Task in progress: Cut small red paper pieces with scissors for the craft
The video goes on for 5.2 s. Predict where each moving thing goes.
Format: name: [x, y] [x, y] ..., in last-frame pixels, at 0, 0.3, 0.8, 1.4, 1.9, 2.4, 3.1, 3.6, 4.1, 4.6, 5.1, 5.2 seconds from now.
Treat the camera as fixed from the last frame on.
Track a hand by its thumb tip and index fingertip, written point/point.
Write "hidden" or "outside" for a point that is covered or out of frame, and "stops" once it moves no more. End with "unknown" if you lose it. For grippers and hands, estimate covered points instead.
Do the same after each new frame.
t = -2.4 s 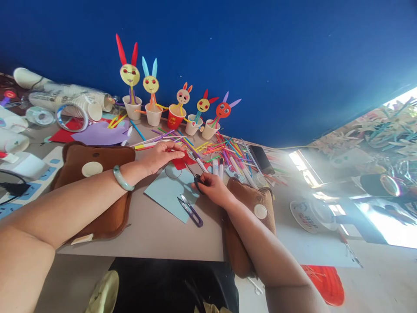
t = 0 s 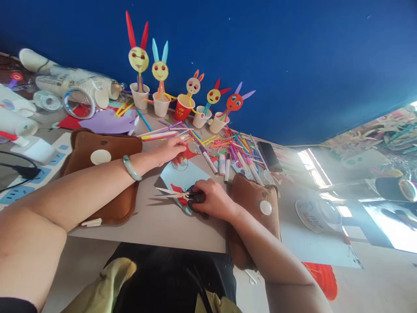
black-handled scissors: [184, 196] [185, 192] [185, 203] [217, 164] [221, 162] [215, 166] [205, 170] stops
small red paper piece: [188, 154] [188, 159] [192, 158] [200, 166] [199, 163] [195, 145] [195, 143] [196, 146] stops
purple thread snips: [201, 213] [190, 202] [192, 204] stops
left hand: [188, 149]/[185, 149] [190, 156]/[187, 154] [192, 154]/[190, 153] [199, 161]/[196, 160] [204, 169]/[201, 168] [197, 148]/[194, 153] [197, 144]/[192, 149] [201, 148]/[198, 151] stops
right hand: [191, 201]/[196, 197] [194, 199]/[201, 196] [189, 204]/[195, 199] [202, 170]/[206, 173] [205, 169]/[208, 172] [202, 171]/[204, 172] [194, 178]/[202, 183] [194, 176]/[204, 183] stops

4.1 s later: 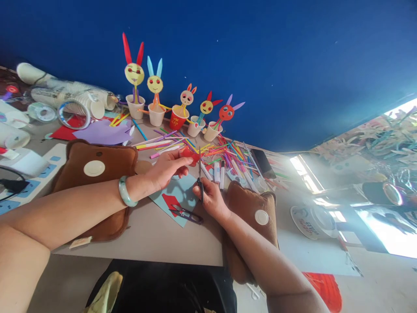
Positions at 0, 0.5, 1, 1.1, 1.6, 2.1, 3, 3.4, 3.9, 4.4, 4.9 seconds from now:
small red paper piece: [191, 156] [191, 158] [191, 158] [191, 158] [190, 155] [190, 154] [188, 157] [189, 164] [191, 168] stops
left hand: [195, 158]/[193, 161] [195, 160]/[193, 162] [195, 159]/[193, 161] [195, 159]/[193, 161] [195, 158]/[190, 161] [193, 156]/[186, 160] [189, 159]/[187, 162] [190, 167]/[189, 169] [191, 170]/[189, 174] stops

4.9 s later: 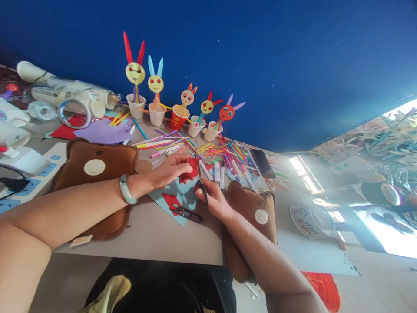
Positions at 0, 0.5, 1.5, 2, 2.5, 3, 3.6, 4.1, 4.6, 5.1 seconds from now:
small red paper piece: [192, 168] [192, 168] [191, 150] [191, 150] [194, 157] stops
left hand: [193, 170]/[191, 174] [193, 170]/[191, 174] [189, 153]/[186, 153] [187, 152]/[184, 149] [189, 159]/[188, 150] [189, 161]/[190, 150] [189, 160]/[190, 150] [190, 161]/[193, 153] [194, 162]/[189, 160] [195, 160]/[188, 159]

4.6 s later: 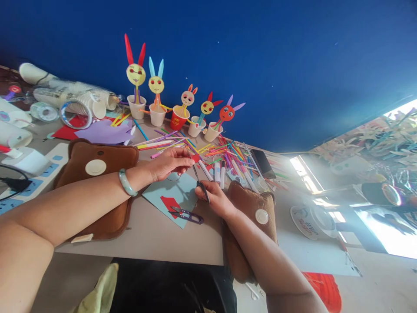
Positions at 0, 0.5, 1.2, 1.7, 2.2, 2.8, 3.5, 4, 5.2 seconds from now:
black-handled scissors: [198, 181] [198, 181] [196, 179] [192, 183] [185, 189] [186, 188] [187, 186] stops
small red paper piece: [195, 158] [193, 158] [171, 159] [162, 192] [143, 212] [141, 202] [153, 196] [158, 200] [175, 184]
left hand: [195, 162]/[190, 161] [195, 160]/[188, 159] [172, 165]/[169, 161] [159, 192]/[161, 192] [143, 214]/[143, 214] [139, 204]/[142, 202] [151, 196]/[152, 194] [154, 199]/[157, 200] [178, 188]/[178, 186]
right hand: [193, 187]/[205, 195] [192, 187]/[205, 195] [190, 184]/[204, 191] [186, 188]/[201, 194] [182, 195]/[196, 199] [183, 194]/[197, 198] stops

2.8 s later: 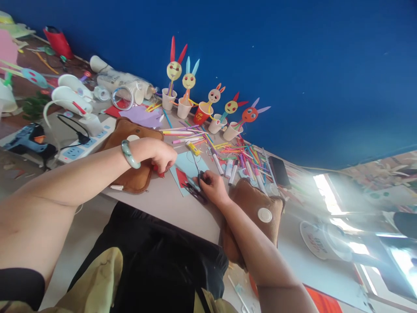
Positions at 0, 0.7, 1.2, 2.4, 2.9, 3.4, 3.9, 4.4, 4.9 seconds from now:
black-handled scissors: [199, 173] [200, 171] [200, 171] [202, 171] [218, 163] [217, 163] [221, 162] [219, 164] [211, 168]
small red paper piece: [161, 174] [170, 171] [174, 175] [190, 167] [201, 158] [207, 168] [211, 166] [207, 149] [209, 147]
left hand: [159, 175]/[162, 174] [169, 170]/[170, 170] [171, 173]/[173, 175] [192, 170]/[193, 170] [203, 159]/[201, 160] [206, 168]/[204, 170] [212, 168]/[207, 169] [208, 150]/[205, 152] [208, 148]/[204, 150]
right hand: [196, 177]/[207, 183] [196, 175]/[207, 183] [195, 176]/[207, 183] [197, 175]/[208, 182] [209, 166]/[213, 177] [208, 166]/[209, 172] [210, 165]/[213, 171] [209, 167]/[213, 173] [204, 172]/[206, 179]

